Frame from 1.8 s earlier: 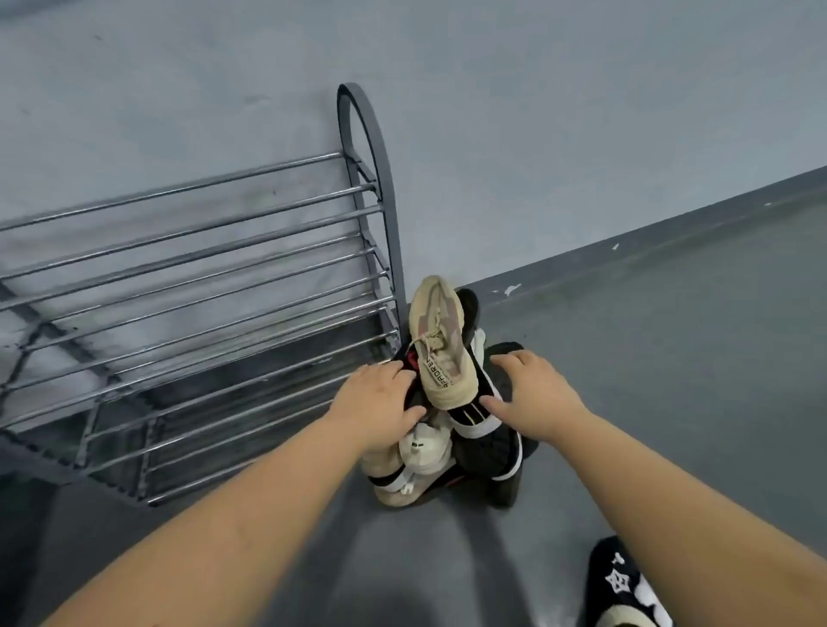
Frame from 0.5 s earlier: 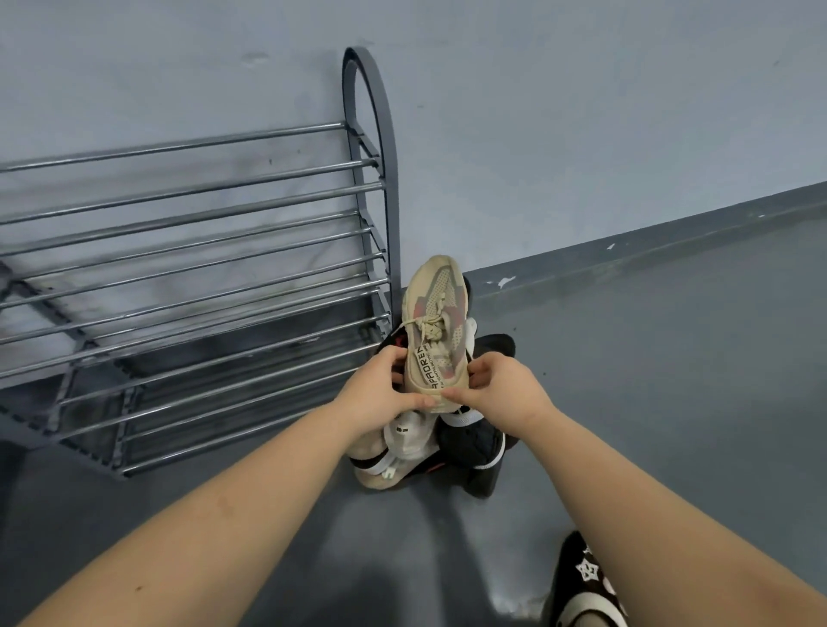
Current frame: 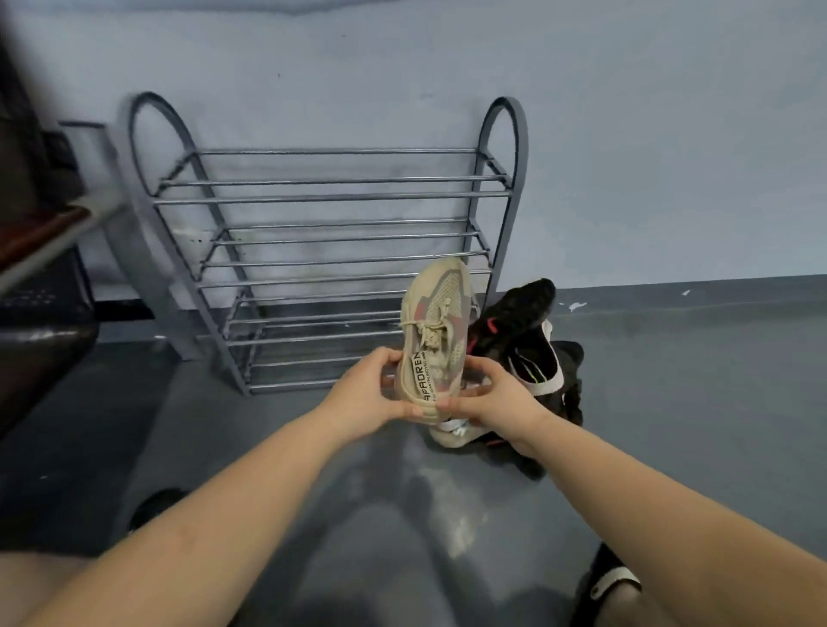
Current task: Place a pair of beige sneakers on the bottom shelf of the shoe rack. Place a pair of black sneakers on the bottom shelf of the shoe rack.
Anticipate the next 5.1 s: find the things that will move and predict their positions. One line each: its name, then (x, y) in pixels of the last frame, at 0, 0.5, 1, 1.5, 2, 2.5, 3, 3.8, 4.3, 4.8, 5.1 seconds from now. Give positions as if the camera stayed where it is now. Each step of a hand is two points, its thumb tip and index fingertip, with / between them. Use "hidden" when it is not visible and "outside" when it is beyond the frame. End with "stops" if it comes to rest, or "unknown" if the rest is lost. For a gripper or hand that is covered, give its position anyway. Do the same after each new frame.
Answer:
beige sneaker with pink-grey panels and lettered strap: (434, 339) (297, 410) (266, 422) (258, 447) (249, 435) (259, 431) stops
black sneaker with red tabs: (512, 317) (512, 317) (512, 317) (512, 317) (512, 317) (512, 317) (512, 317) (498, 327) (502, 329) (488, 339) (424, 374)
left hand: (425, 415)/(410, 361) (282, 474)/(270, 437) (250, 472)/(246, 434) (248, 480)/(247, 457) (251, 461)/(244, 445) (386, 446)/(383, 405) (477, 401)/(472, 359) (475, 368)/(458, 337) (480, 345)/(472, 346) (470, 368)/(459, 349) (408, 412)/(397, 391)
right hand: (437, 411)/(456, 367) (300, 478)/(323, 424) (265, 477)/(291, 429) (258, 482)/(275, 450) (257, 478)/(273, 446) (424, 459)/(419, 412) (528, 397)/(530, 348) (490, 364)/(509, 336) (486, 356)/(515, 325) (482, 378)/(504, 345) (422, 422)/(436, 388)

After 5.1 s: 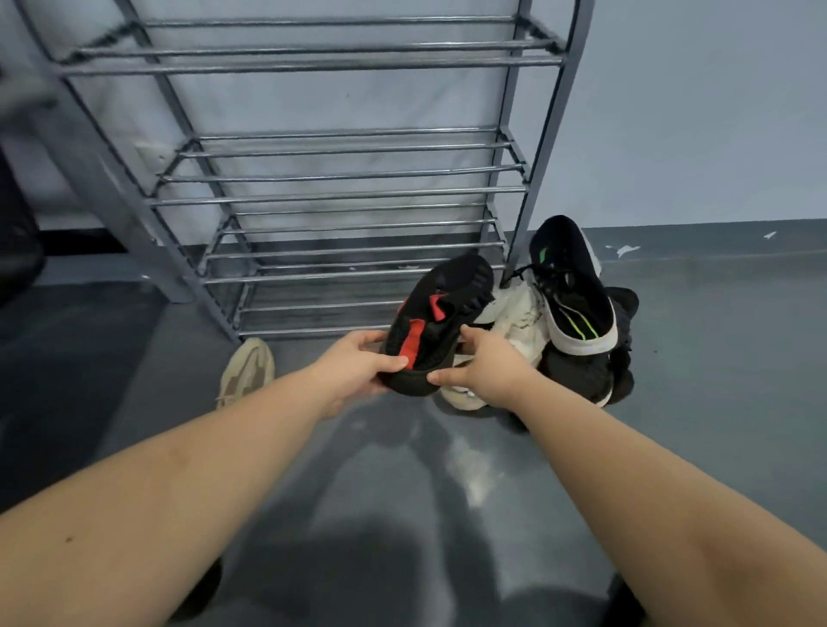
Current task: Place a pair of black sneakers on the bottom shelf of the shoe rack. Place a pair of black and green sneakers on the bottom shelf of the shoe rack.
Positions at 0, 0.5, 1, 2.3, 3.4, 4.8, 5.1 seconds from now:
black sneaker with red tabs: (435, 322) (324, 383) (292, 400) stops
black sneaker with green stripes and white sole: (570, 286) (570, 286) (570, 286) (570, 286) (565, 283) (387, 394) (360, 402)
left hand: (406, 365)/(395, 338) (285, 435)/(287, 414) (262, 432)/(264, 423) (395, 419)/(391, 368) (583, 335)/(555, 309) (343, 450)/(347, 408) (322, 455)/(321, 419)
right hand: (424, 379)/(446, 337) (308, 437)/(337, 376) (283, 430)/(295, 404) (457, 386)/(459, 326) (585, 333)/(614, 308) (363, 463)/(394, 408) (344, 462)/(368, 411)

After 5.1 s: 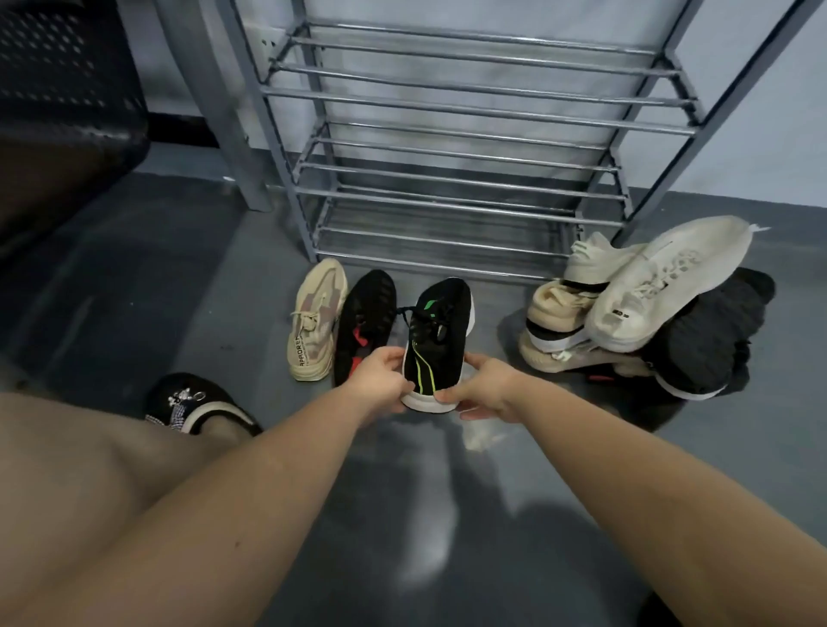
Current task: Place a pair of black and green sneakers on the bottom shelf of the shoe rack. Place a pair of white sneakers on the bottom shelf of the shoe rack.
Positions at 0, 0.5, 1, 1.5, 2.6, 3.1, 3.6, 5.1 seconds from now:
black sneaker with green stripes and white sole: (437, 343) (416, 340) (428, 319) stops
white sneaker with black tongue logo: (667, 281) (667, 281) (667, 281) (667, 281) (660, 275) (572, 298) (433, 412) (480, 346)
left hand: (409, 388)/(407, 353) (406, 357)/(390, 327) (460, 358)/(458, 319) (583, 353)/(570, 304) (616, 307)/(604, 290) (544, 339)/(531, 329) (427, 469)/(413, 446) (471, 386)/(449, 336)
right hand: (433, 400)/(453, 354) (417, 346)/(437, 319) (523, 328)/(523, 282) (658, 358)/(704, 301) (614, 319)/(669, 292) (552, 364)/(601, 297) (424, 508)/(443, 422) (501, 418)/(526, 388)

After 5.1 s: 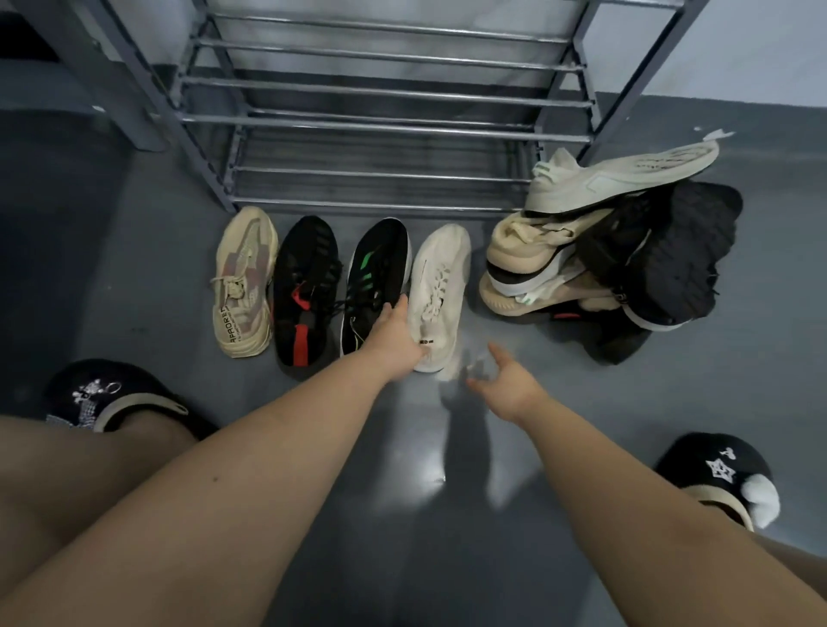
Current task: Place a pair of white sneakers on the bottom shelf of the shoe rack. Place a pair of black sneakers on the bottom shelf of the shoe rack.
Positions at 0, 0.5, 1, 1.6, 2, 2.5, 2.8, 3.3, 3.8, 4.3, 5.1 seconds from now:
white sneaker with black tongue logo: (438, 295) (439, 270) stops
black sneaker with grey pattern: (684, 253) (684, 253) (684, 253) (672, 252) (669, 252) (539, 327) (441, 358) (426, 415) (416, 403) (395, 429) (289, 470)
left hand: (429, 346)/(401, 291) (500, 362)/(502, 300) (594, 313)/(592, 252) (652, 286)/(620, 268) (639, 283)/(609, 269) (497, 375)/(492, 335) (377, 439)/(385, 383) (394, 491)/(349, 385) (406, 524)/(370, 419) (348, 474)/(367, 486) (250, 525)/(259, 511)
right hand: (465, 377)/(489, 339) (607, 391)/(626, 325) (682, 331)/(735, 285) (662, 310)/(708, 283) (666, 307)/(707, 280) (584, 334)/(580, 341) (433, 369)/(453, 360) (403, 439)/(408, 418) (399, 461)/(388, 432) (396, 488)/(379, 452) (268, 501)/(293, 485)

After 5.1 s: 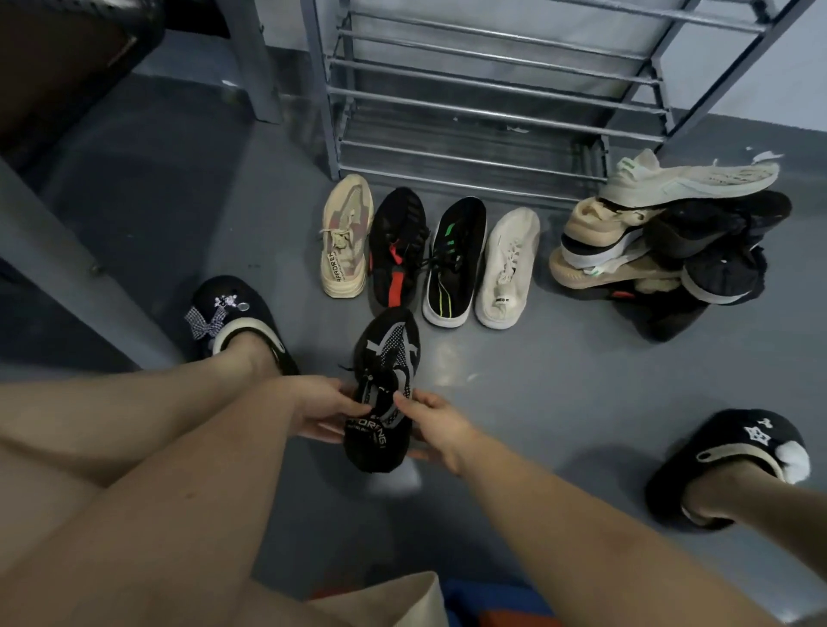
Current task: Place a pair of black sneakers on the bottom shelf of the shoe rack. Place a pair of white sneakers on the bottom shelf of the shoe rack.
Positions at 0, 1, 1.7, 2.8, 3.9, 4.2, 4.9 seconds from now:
white knit sneaker with mint heel tab: (685, 181) (685, 181) (685, 181) (690, 182) (564, 290) (532, 352) (497, 398)
left hand: (369, 413)/(373, 407) (480, 388)/(480, 347) (618, 224)/(616, 176) (659, 165)/(641, 168) (516, 293)/(510, 309) (500, 364)/(491, 383) (488, 391)/(474, 400)
right hand: (389, 394)/(396, 393) (508, 405)/(519, 364) (647, 247)/(664, 208) (694, 177)/(700, 183) (575, 280)/(582, 279) (534, 351)/(565, 349) (512, 422)/(528, 393)

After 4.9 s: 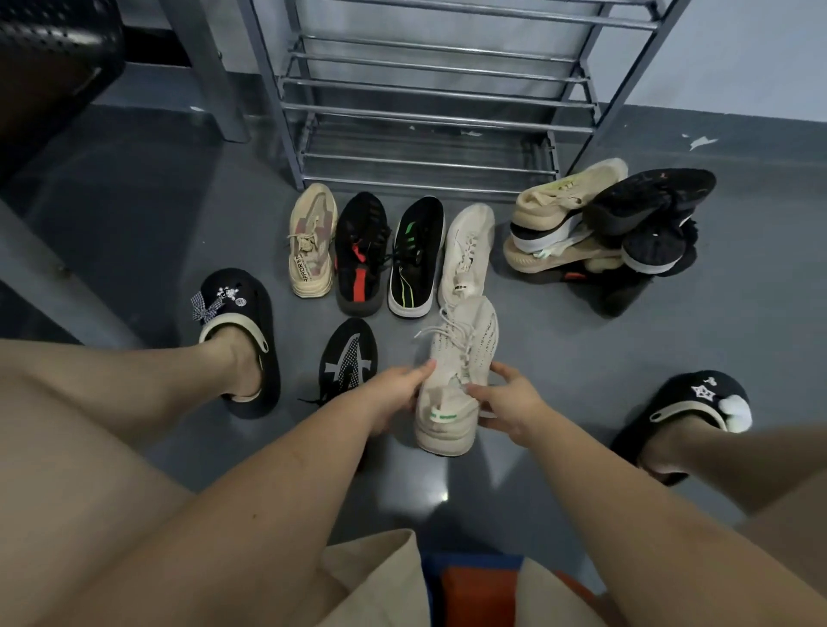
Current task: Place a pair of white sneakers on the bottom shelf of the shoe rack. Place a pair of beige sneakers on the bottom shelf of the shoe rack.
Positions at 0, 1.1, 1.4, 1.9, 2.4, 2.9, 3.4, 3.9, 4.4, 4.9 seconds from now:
white knit sneaker with mint heel tab: (456, 375) (418, 394) stops
beige sneaker with yellow accents: (566, 194) (566, 194) (566, 194) (566, 194) (566, 194) (566, 183) (565, 188) (489, 292) (481, 374) (500, 406)
left hand: (438, 362)/(431, 375) (430, 376)/(423, 334) (474, 317)/(472, 269) (526, 236)/(520, 195) (530, 223)/(523, 197) (529, 201)/(517, 204) (533, 212)/(524, 213) (454, 336)/(455, 307) (449, 424)/(449, 388) (444, 415)/(442, 375)
right hand: (465, 391)/(482, 366) (464, 392)/(474, 351) (527, 320)/(538, 278) (583, 262)/(598, 225) (554, 226)/(570, 185) (538, 210)/(552, 203) (546, 221)/(564, 209) (478, 302)/(490, 294) (486, 407)/(484, 381) (496, 433)/(507, 382)

